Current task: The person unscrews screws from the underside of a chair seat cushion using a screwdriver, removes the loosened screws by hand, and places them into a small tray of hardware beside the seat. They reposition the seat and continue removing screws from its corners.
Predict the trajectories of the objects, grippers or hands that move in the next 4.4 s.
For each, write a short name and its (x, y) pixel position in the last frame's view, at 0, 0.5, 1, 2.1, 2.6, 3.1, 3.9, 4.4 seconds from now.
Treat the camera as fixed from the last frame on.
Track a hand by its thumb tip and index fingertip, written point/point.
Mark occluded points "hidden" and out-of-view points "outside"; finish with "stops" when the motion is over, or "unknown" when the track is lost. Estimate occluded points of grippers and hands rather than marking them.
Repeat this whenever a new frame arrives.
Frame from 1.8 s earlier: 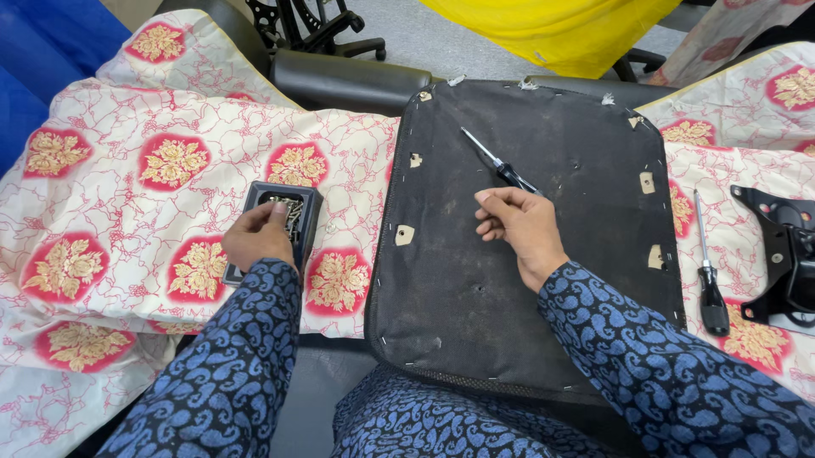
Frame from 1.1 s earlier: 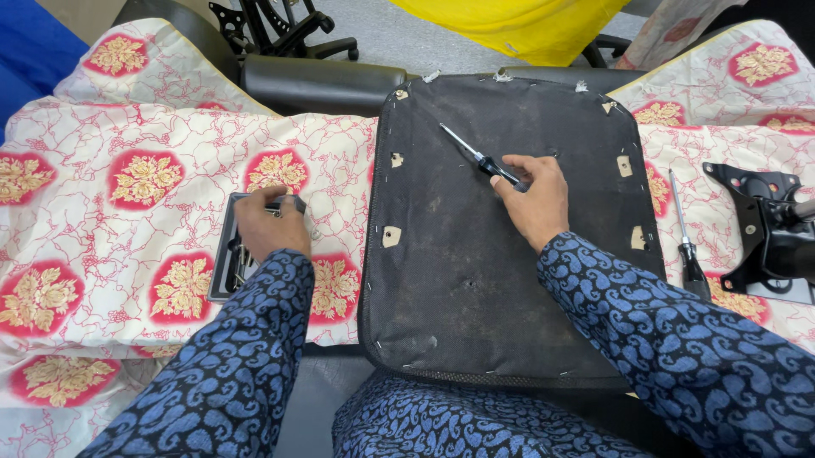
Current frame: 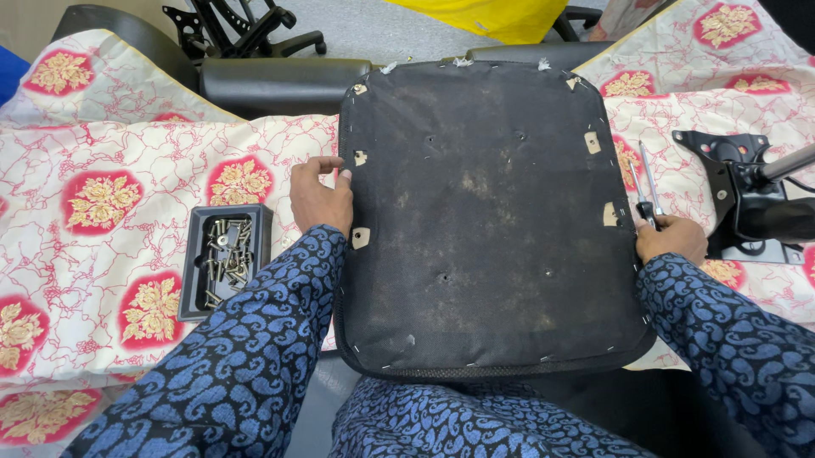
black chair seat cushion: (481, 211) (469, 216) (468, 222) (452, 223) (450, 223) (466, 217) (473, 203) (458, 216)
black-handled screwdriver: (646, 210) (645, 193) stops
left hand: (345, 176)/(336, 167) (365, 181)/(332, 179) (364, 173)/(330, 190) (332, 229)/(289, 261) (351, 147)/(319, 120) (382, 127)/(340, 98) (349, 152)/(285, 154) (334, 201)/(270, 210)
right hand: (641, 224)/(657, 220) (610, 199)/(623, 204) (595, 180)/(612, 204) (522, 122)/(545, 117) (576, 192)/(612, 183) (600, 229)/(653, 258) (593, 137)/(635, 137) (562, 141)/(593, 132)

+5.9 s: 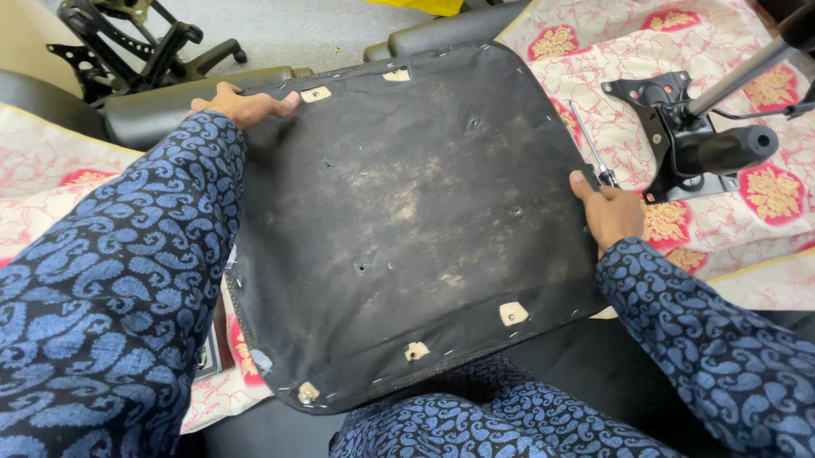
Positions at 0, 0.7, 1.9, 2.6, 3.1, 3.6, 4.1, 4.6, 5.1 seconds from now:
black chair seat cushion: (414, 216) (410, 218) (422, 225) (403, 191) (387, 194) (388, 199) (392, 203) (394, 201) (385, 206)
black-handled screwdriver: (599, 173) (599, 173) (599, 173) (599, 173) (599, 173) (599, 173) (599, 173) (599, 173) (551, 168)
left hand: (296, 104)/(227, 98) (276, 191)/(199, 206) (337, 162)/(285, 133) (295, 181)/(231, 184) (288, 205)/(221, 211) (291, 194)/(240, 210) (289, 196)/(242, 213) (293, 199)/(232, 214) (308, 196)/(253, 156)
right hand: (574, 178)/(589, 201) (520, 124)/(543, 132) (539, 216)/(588, 214) (497, 101)/(531, 86) (470, 101)/(503, 82) (475, 132)/(515, 113) (484, 125)/(500, 110) (488, 128)/(509, 111) (568, 175)/(586, 167)

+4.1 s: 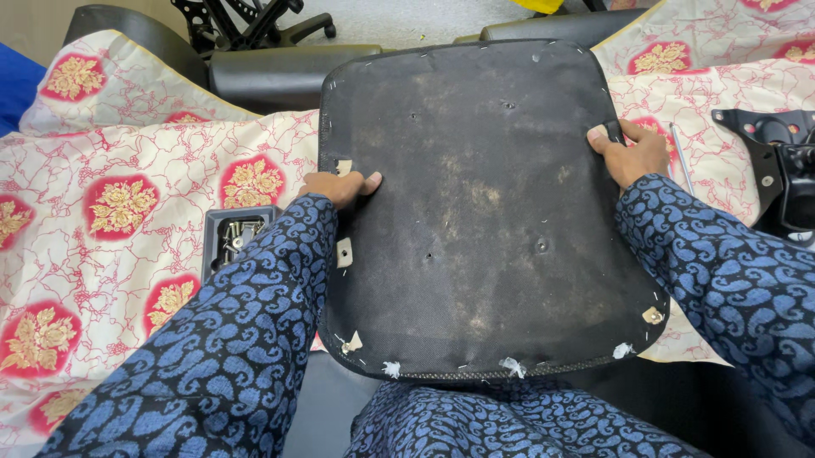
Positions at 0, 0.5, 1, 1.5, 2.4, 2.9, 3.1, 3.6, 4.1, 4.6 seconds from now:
black chair seat cushion: (481, 204) (483, 202) (479, 206) (484, 210) (488, 222) stops
black-handled screwdriver: (718, 209) (718, 209) (690, 197) (743, 238) outside outside outside outside outside outside
left hand: (375, 180)/(325, 188) (379, 183)/(316, 188) (393, 183)/(348, 135) (397, 182)/(350, 129) (435, 236)/(396, 169) (491, 288)/(468, 194) (491, 292)/(472, 198) (490, 290)/(473, 202) unknown
right hand: (590, 136)/(610, 122) (593, 140)/(619, 124) (674, 204)/(697, 198) (705, 207)/(714, 208) (729, 181)/(795, 160) (756, 257)/outside (791, 279)/outside (787, 280)/outside (790, 290)/outside (796, 298)/outside

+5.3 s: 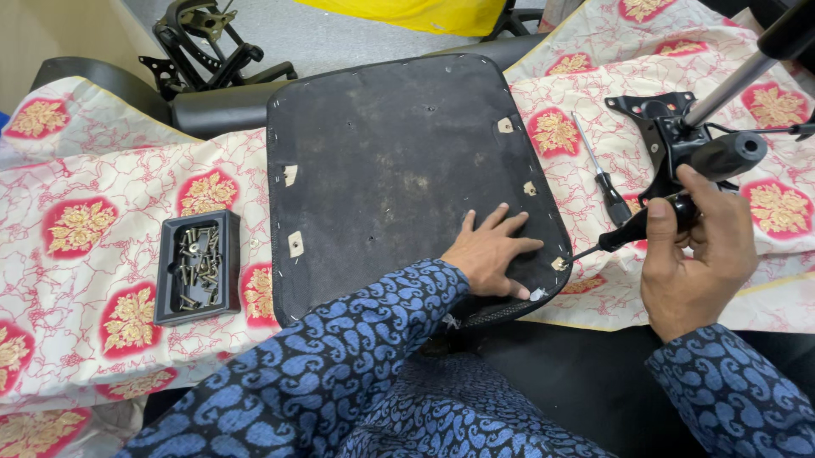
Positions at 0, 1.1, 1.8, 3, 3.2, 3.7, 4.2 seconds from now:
left hand: (521, 302)/(539, 243) (525, 321)/(565, 257) stops
right hand: (654, 197)/(682, 178) (674, 193)/(685, 170) (675, 192)/(682, 179) (679, 206)/(678, 179) (655, 198)/(669, 182) (653, 199)/(671, 178) (660, 199)/(676, 176)

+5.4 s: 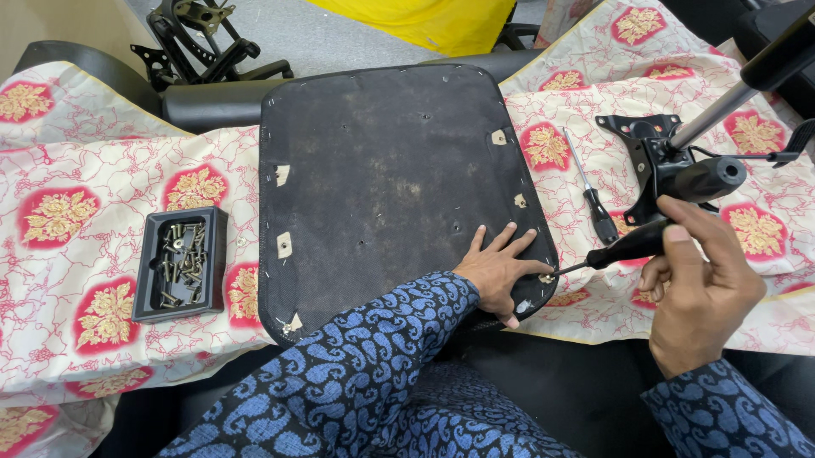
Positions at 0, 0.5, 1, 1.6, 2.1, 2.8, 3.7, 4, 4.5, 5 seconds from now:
right hand: (667, 226)/(668, 204) (660, 222)/(664, 205) (660, 219)/(658, 209) (658, 223)/(671, 204) (672, 230)/(686, 203) (672, 218)/(672, 206) (672, 217)/(678, 208) (683, 224)/(686, 201) (685, 224)/(679, 201) (679, 222)/(677, 200)

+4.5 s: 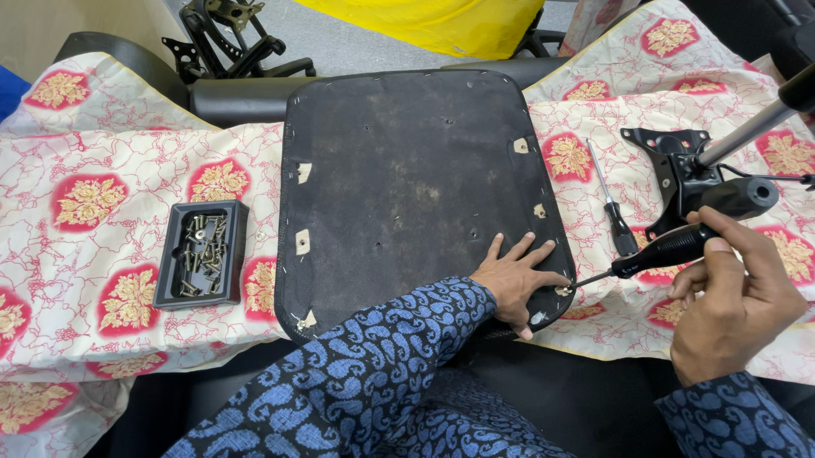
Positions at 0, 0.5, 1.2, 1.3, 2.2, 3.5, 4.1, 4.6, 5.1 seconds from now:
right hand: (711, 239)/(705, 215) (705, 237)/(704, 214) (688, 234)/(704, 217) (696, 238)/(711, 218) (697, 235)/(709, 213) (695, 242)/(708, 219) (703, 235)/(701, 218) stops

